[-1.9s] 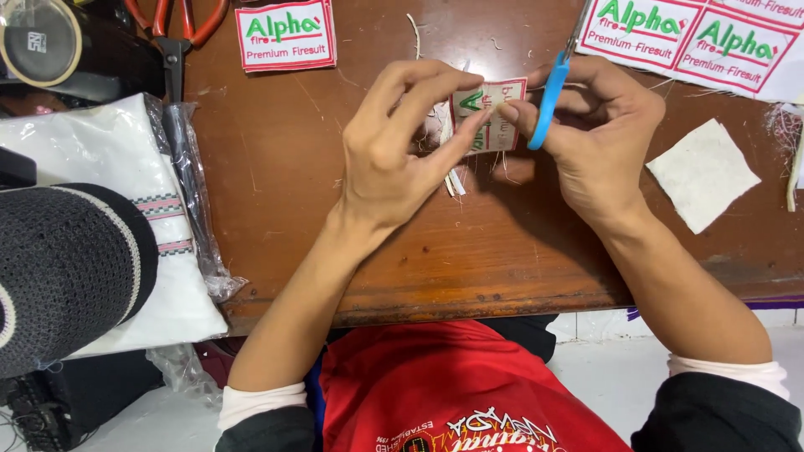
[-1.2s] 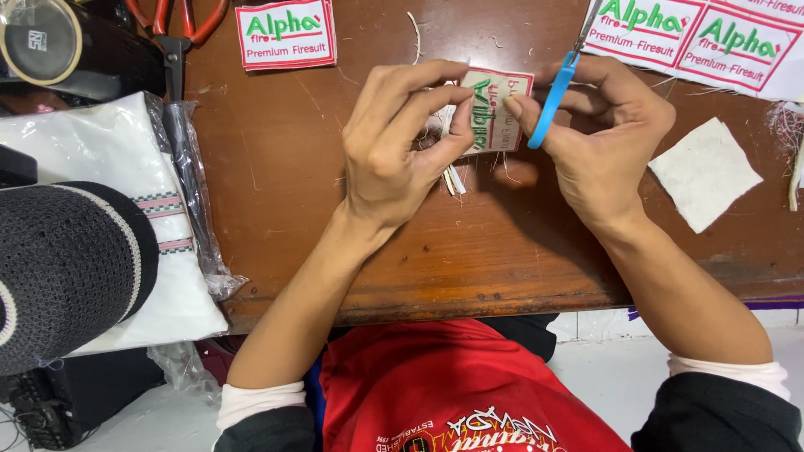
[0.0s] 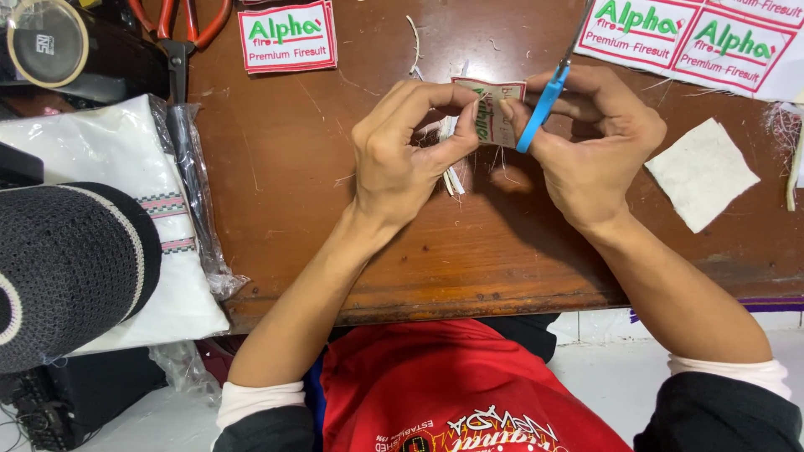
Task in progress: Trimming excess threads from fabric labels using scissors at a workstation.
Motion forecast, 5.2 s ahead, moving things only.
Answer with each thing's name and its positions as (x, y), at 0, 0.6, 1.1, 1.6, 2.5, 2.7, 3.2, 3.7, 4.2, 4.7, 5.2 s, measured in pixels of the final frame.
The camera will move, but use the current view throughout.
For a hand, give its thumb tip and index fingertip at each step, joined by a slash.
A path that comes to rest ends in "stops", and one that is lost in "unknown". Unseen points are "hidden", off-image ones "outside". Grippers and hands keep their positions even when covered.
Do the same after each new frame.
Alpha embroidered fabric label: (489, 110) (482, 95) (488, 100) (490, 111) (456, 75) (456, 76) (448, 77) (454, 90) (501, 105) (510, 93) (492, 101)
blue-handled scissors: (559, 78) (517, 123) (532, 116) (553, 105) (484, 146) (484, 141) (482, 139) (542, 83) (580, 58) (588, 65) (563, 97)
left hand: (475, 111)/(468, 100) (489, 122)/(472, 88) (471, 111)/(473, 102) (474, 122)/(469, 98) (432, 80)/(428, 70) (432, 80)/(428, 68) (430, 83)/(427, 72) (437, 95)/(436, 80) (466, 117)/(468, 114) (486, 135)/(470, 128) (487, 119)/(483, 118)
right hand: (502, 97)/(534, 80) (508, 116)/(521, 98) (506, 106)/(532, 98) (509, 106)/(537, 94) (477, 200)/(470, 186) (477, 195)/(470, 180) (475, 195)/(468, 174) (488, 134)/(516, 92) (524, 83)/(560, 64) (530, 79)/(565, 62) (512, 97)/(546, 87)

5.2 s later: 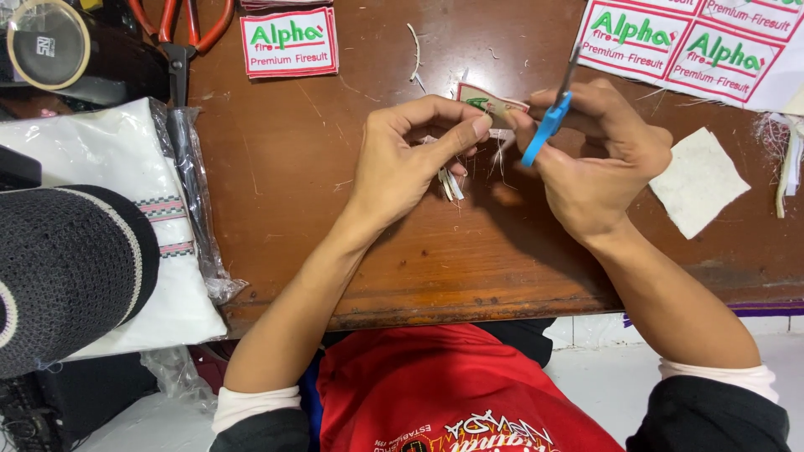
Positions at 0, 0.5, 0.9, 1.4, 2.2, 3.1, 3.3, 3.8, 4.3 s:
Alpha embroidered fabric label: (491, 109) (493, 111) (455, 91) (441, 86) (443, 90) (445, 93) (444, 91) (479, 122) (509, 86)
blue-handled scissors: (560, 105) (575, 86) (564, 101) (497, 151) (499, 147) (493, 148) (492, 150) (562, 74) (607, 63)
left hand: (487, 126)/(482, 126) (479, 127)/(479, 115) (448, 104)/(444, 93) (431, 100)/(431, 94) (434, 105)/(434, 98) (435, 103)/(437, 100) (432, 105)/(436, 98) (468, 130)/(467, 125) (477, 166)/(449, 146)
right hand: (510, 105)/(544, 96) (515, 106)/(548, 92) (518, 174)/(538, 126) (494, 211)/(483, 183) (495, 206)/(483, 181) (490, 208)/(477, 181) (488, 211)/(479, 186) (498, 120)/(527, 90) (536, 76)/(576, 66)

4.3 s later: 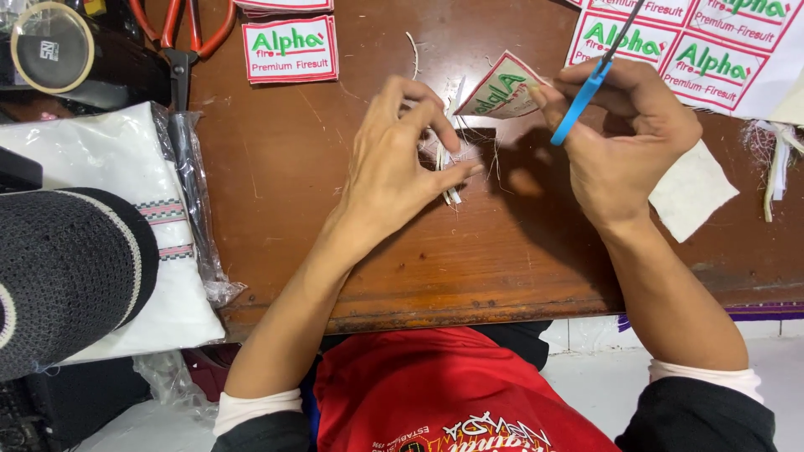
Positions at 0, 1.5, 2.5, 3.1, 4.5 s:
Alpha embroidered fabric label: (506, 92) (473, 118) (435, 89) (436, 89) (446, 108)
blue-handled scissors: (601, 70) (547, 129) (493, 160) (491, 154) (560, 80)
left hand: (475, 170)/(448, 149) (480, 136)/(479, 132) (435, 103)/(434, 95) (435, 102)/(434, 91) (450, 111)/(441, 90)
right hand: (533, 82)/(571, 73) (498, 127)/(522, 119) (489, 217)/(484, 197) (484, 214)/(482, 194) (499, 130)/(529, 103)

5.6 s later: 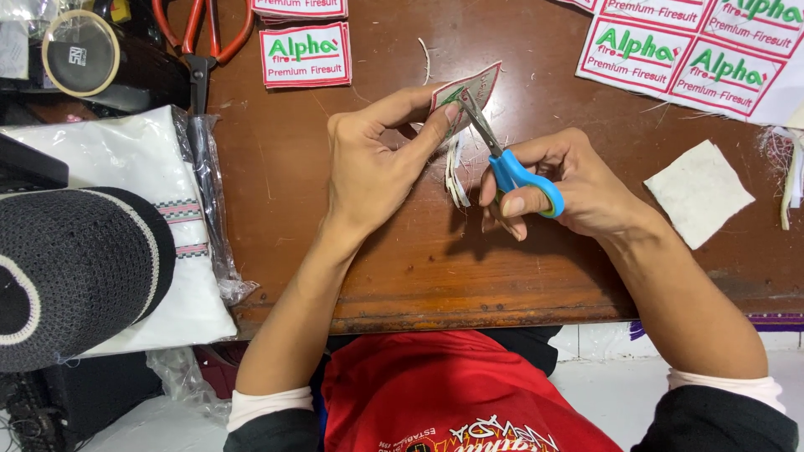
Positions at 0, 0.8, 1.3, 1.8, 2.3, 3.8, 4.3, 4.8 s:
Alpha embroidered fabric label: (465, 100) (466, 113) (469, 110) (474, 109) (476, 107) (489, 110) (498, 111) (490, 116)
blue-handled scissors: (501, 158) (495, 147) (514, 142) (487, 168) (487, 166) (499, 164) (503, 162) (493, 166)
left hand: (451, 110)/(454, 93) (456, 112)/(461, 102) (454, 113)/(461, 95) (456, 114)/(465, 94) (454, 119)/(461, 96) (460, 117)/(453, 70) (452, 103)/(454, 84) (444, 100)/(448, 86)
right hand: (501, 210)/(487, 201) (494, 198)/(470, 184) (500, 199)/(487, 179) (479, 222)/(474, 206) (483, 219)/(472, 205) (500, 212)/(481, 212) (514, 209)/(483, 212) (489, 214)/(473, 210)

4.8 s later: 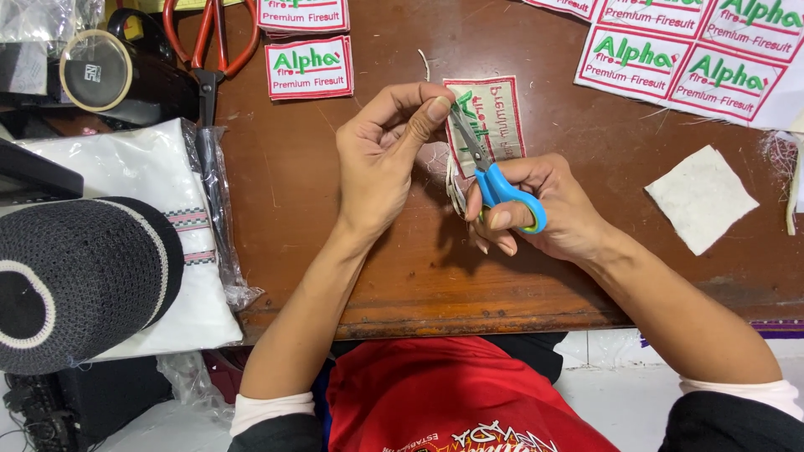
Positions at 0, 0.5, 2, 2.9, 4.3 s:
Alpha embroidered fabric label: (485, 124) (485, 120) (505, 117) (481, 132) (467, 118)
blue-handled scissors: (489, 173) (483, 173) (590, 85) (533, 160) (492, 174)
left hand: (440, 110)/(444, 96) (439, 108)/(442, 92) (450, 130)/(441, 86) (468, 129)/(465, 121) (446, 118)/(437, 106)
right hand: (485, 220)/(470, 216) (469, 222)/(468, 209) (524, 118)/(558, 103) (493, 152)/(520, 142) (485, 227)/(476, 214)

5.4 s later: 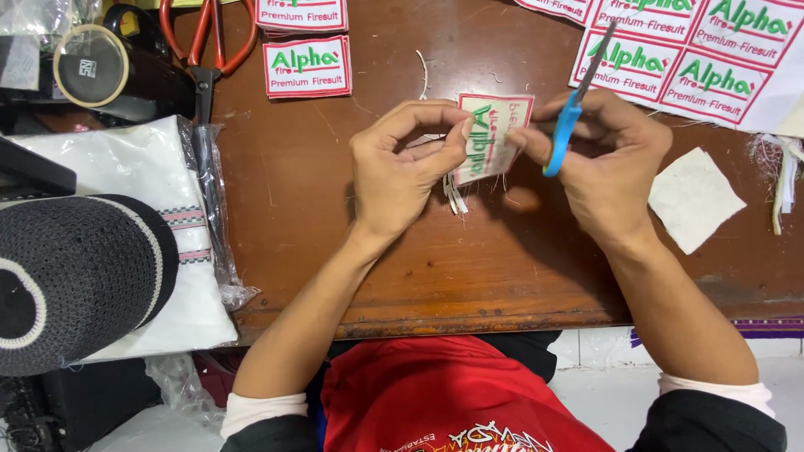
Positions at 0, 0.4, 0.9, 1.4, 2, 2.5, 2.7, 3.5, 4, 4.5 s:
Alpha embroidered fabric label: (491, 136) (530, 92) (505, 122) (498, 129) (496, 212) (450, 157) (452, 158) (453, 157) (455, 160) (458, 164)
blue-handled scissors: (574, 103) (627, 78) (593, 97) (586, 97) (523, 128) (503, 164) (503, 170) (501, 164) stops
left hand: (471, 134)/(466, 116) (473, 164)/(468, 143) (442, 112)/(446, 99) (461, 121)/(460, 111) (484, 168)/(481, 159) (441, 134)/(438, 113) (441, 133)/(438, 113) (442, 132)/(439, 115) (445, 132)/(442, 115) (449, 136)/(447, 116)
right hand: (510, 135)/(540, 114) (554, 89)/(590, 86) (525, 120)/(558, 106) (517, 125)/(550, 112) (489, 181)/(492, 166) (478, 211)/(480, 170) (475, 211)/(474, 173) (469, 213)/(474, 182) (473, 195)/(477, 176) (472, 194)/(476, 178)

